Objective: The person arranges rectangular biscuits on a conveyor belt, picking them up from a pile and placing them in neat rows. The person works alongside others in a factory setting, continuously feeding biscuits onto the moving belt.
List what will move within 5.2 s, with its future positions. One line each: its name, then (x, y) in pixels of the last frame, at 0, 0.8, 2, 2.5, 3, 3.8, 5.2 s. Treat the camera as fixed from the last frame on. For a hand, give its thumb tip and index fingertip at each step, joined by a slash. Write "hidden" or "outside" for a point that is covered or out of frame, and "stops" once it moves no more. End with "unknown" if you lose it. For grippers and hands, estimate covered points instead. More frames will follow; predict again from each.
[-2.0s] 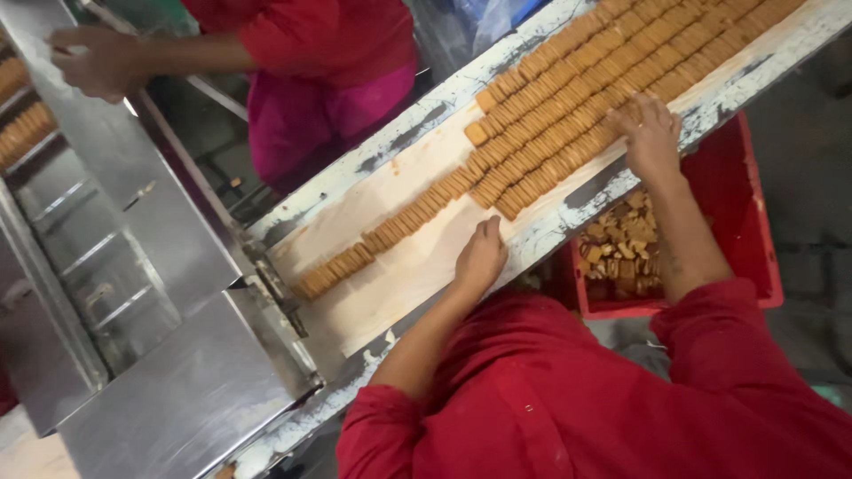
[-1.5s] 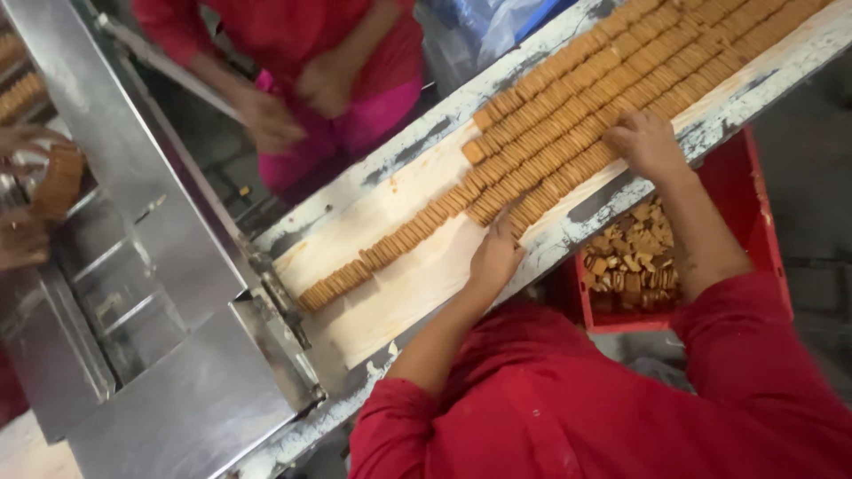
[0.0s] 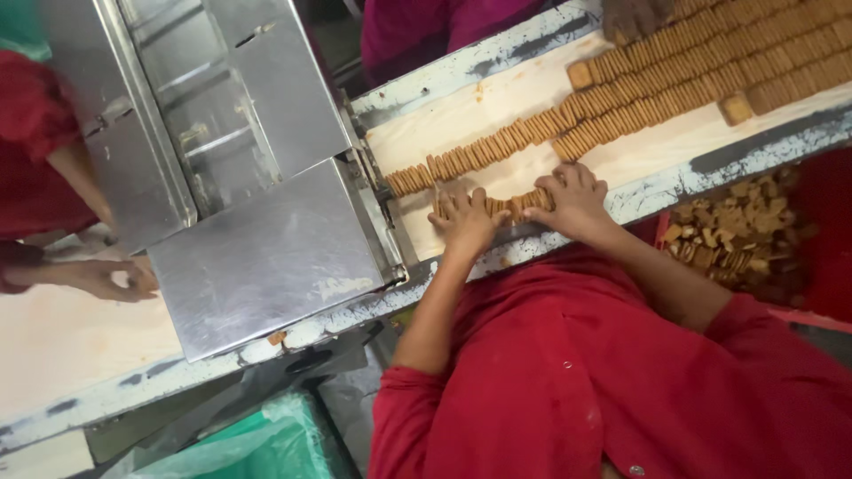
stack of biscuits: (473, 209) (464, 255) outside outside hidden hidden hidden
stack of biscuits: (537, 201) (556, 192) (183, 134) (161, 66) (161, 66) hidden hidden
stack of biscuits: hidden hidden hidden hidden (518, 141) (519, 165) (460, 215)
stack of biscuits: hidden hidden hidden hidden (604, 104) (586, 135) (541, 187)
left hand: (510, 213)/(479, 192) (506, 249)/(489, 213) (69, 148)/(61, 152) (83, 155)/(69, 162) (498, 227)/(468, 186) (493, 202)/(491, 158) (498, 200)/(459, 187)
right hand: (526, 217)/(538, 186) (549, 213)/(563, 178) (156, 160)/(141, 120) (298, 168)/(273, 133) (649, 103)/(689, 64) (620, 138)/(613, 116) (563, 200)/(547, 160)

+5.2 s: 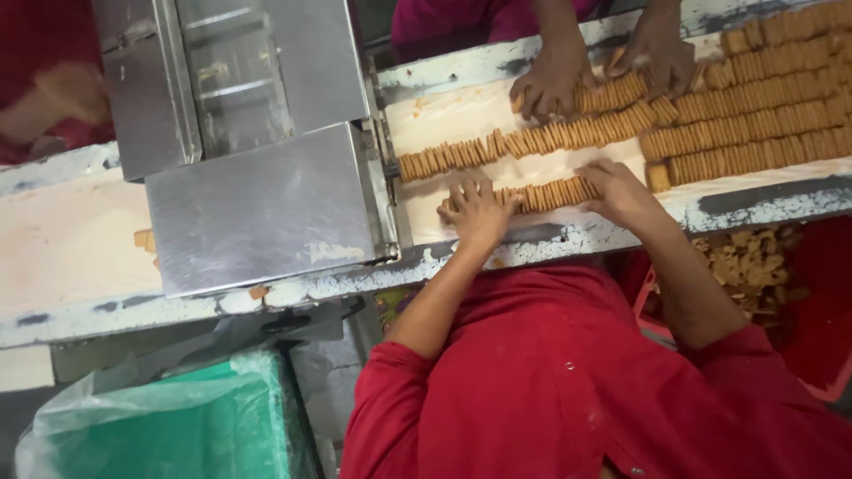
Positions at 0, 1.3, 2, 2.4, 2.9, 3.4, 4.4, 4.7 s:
stack of biscuits: (477, 205) (497, 221) (239, 127) (70, 58) (70, 58) (70, 58) hidden hidden
stack of biscuits: (564, 193) (552, 205) (516, 216) (367, 123) (144, 61) (85, 12) hidden hidden
left hand: (518, 197)/(481, 177) (498, 222)/(494, 193) (194, 68)/(177, 63) (18, 83)/outside (69, 76)/outside (57, 74)/outside (557, 249)/(534, 203) (582, 244)/(575, 201)
right hand: (582, 210)/(575, 168) (539, 216)/(550, 181) (519, 224)/(530, 192) (406, 141)/(407, 87) (169, 68)/(177, 21) (270, 115)/(251, 78) (753, 198)/(760, 164) (738, 190)/(747, 168)

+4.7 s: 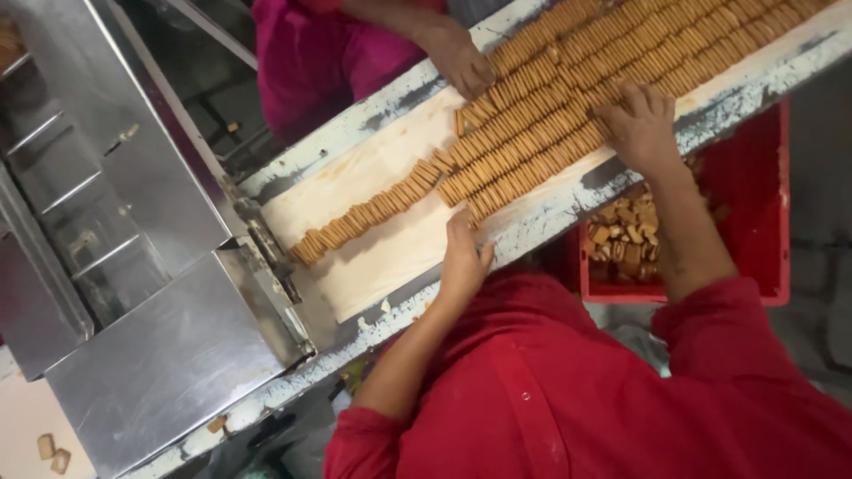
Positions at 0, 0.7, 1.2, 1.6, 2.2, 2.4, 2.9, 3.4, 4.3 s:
stack of biscuits: (502, 192) (456, 243) (386, 277) (378, 282) (390, 297) (215, 261) (106, 279) (26, 268) (26, 268)
stack of biscuits: (572, 148) (518, 204) (452, 247) (474, 233) (466, 228) (462, 232) (455, 241) (271, 254) outside
left hand: (488, 240)/(463, 205) (445, 280)/(426, 244) (421, 261)/(385, 259) (409, 266)/(379, 257) (409, 301)/(393, 279) (237, 250)/(193, 246) (132, 260)/(90, 253) outside outside
right hand: (605, 136)/(601, 116) (545, 193)/(539, 188) (424, 272)/(434, 234) (454, 257)/(462, 224) (469, 250)/(467, 214) (461, 249)/(461, 215) (454, 254)/(454, 223) (299, 263)/(275, 219) (63, 233)/(47, 189)

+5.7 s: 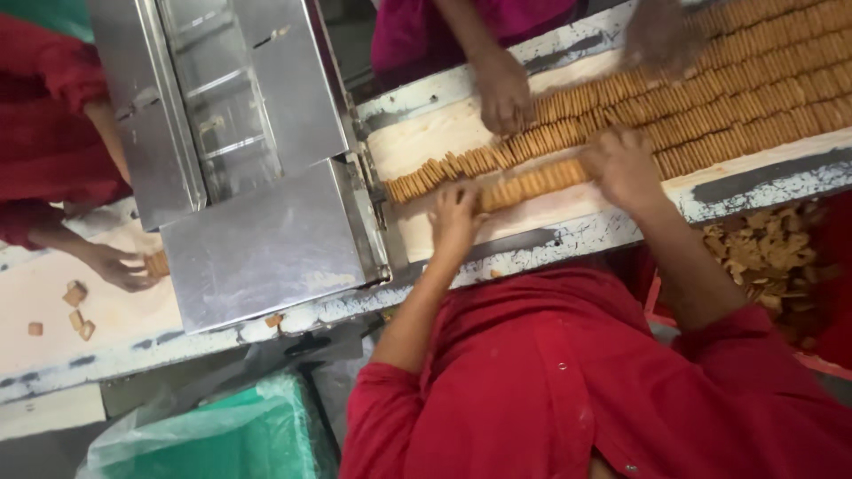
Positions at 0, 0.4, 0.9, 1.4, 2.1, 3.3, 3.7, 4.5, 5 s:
stack of biscuits: (503, 194) (453, 212) (443, 216) (473, 241) (229, 174) (82, 43) hidden hidden hidden
stack of biscuits: (562, 173) (520, 198) (527, 193) (520, 205) (496, 212) (123, 95) hidden hidden hidden
stack of biscuits: hidden hidden hidden hidden hidden hidden (593, 171) (605, 193) (607, 201)
stack of biscuits: hidden hidden hidden hidden hidden hidden (681, 151) (681, 151) (694, 173)
left hand: (487, 222)/(477, 188) (495, 207)/(450, 186) (485, 215)/(444, 186) (486, 236)/(469, 195) (193, 124)/(199, 124) (71, 146)/(68, 141) (343, 182)/(321, 156) (570, 226)/(571, 187) (571, 235)/(566, 194)
right hand: (591, 171)/(586, 163) (493, 222)/(508, 182) (515, 208)/(533, 176) (511, 212)/(523, 178) (504, 219)/(513, 187) (310, 183)/(286, 144) (691, 135)/(735, 95) (713, 174)/(724, 135) (743, 160)/(737, 148)

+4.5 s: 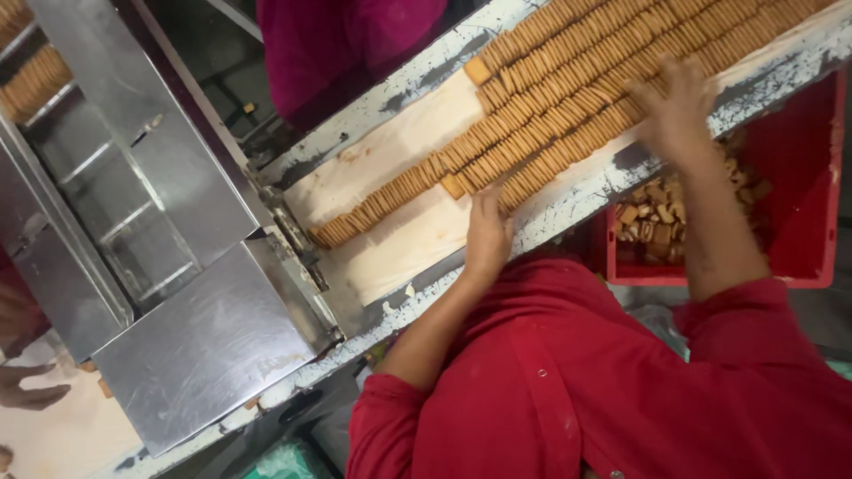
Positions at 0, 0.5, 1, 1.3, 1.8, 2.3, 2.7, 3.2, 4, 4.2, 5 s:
stack of biscuits: (530, 180) (534, 186) (416, 256) (404, 258) (402, 261) (425, 308) (146, 282) (31, 270) (31, 270) (31, 270) hidden
stack of biscuits: (602, 129) (605, 140) (476, 221) (471, 220) (511, 196) (507, 205) (480, 190) (37, 280) outside outside hidden
stack of biscuits: hidden hidden hidden hidden hidden hidden hidden hidden (357, 246) (357, 246) (385, 224)
left hand: (506, 221)/(495, 184) (511, 229)/(494, 191) (441, 252)/(406, 243) (447, 243)/(409, 242) (429, 254)/(397, 249) (439, 310)/(416, 268) (167, 263)/(130, 251) outside (262, 270)/(249, 255) (413, 288)/(378, 272) (379, 248)/(351, 225)
right hand: (624, 133)/(623, 95) (645, 115)/(637, 105) (463, 246)/(472, 205) (459, 243)/(471, 208) (501, 213)/(510, 177) (506, 219)/(507, 180) (485, 199)/(482, 156) (72, 278)/(45, 235) (457, 171)/(469, 128) (482, 184)/(475, 139) (469, 186)/(452, 147)

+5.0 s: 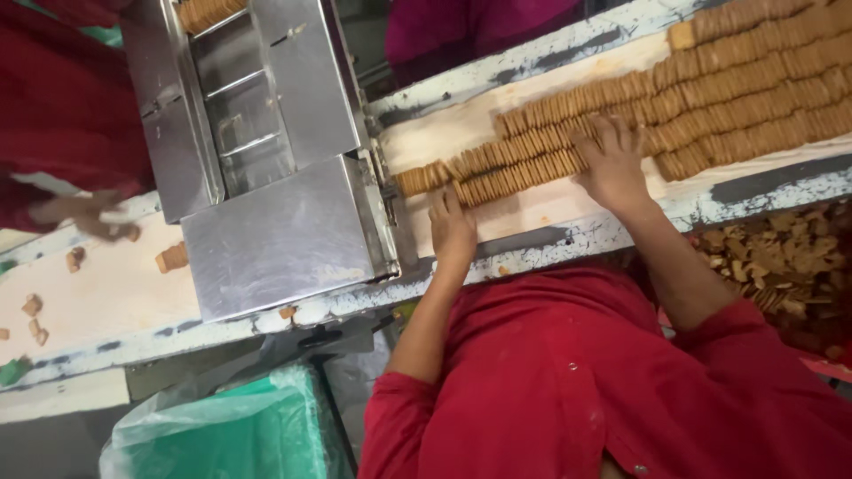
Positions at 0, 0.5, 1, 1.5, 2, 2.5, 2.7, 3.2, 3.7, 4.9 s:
stack of biscuits: (485, 189) (497, 193) (456, 204) (457, 220) (363, 169) (161, 88) (161, 88) (161, 88) (161, 88) hidden
stack of biscuits: (551, 166) (570, 164) (522, 190) (536, 205) (516, 195) (480, 179) (299, 110) (202, 96) (160, 30) hidden
left hand: (467, 212)/(450, 182) (489, 224)/(468, 186) (497, 200)/(463, 184) (494, 220)/(456, 189) (391, 165)/(375, 152) (138, 100)/(143, 88) (117, 111)/(113, 108) (152, 110)/(140, 108) (173, 119)/(150, 110) (605, 220)/(591, 180)
right hand: (575, 177)/(573, 133) (600, 167)/(596, 147) (513, 213)/(523, 172) (521, 219)/(537, 186) (510, 221)/(523, 184) (485, 197)/(483, 157) (330, 129)/(305, 85) (205, 98)/(190, 60) (351, 240)/(316, 203) (651, 196)/(663, 140)

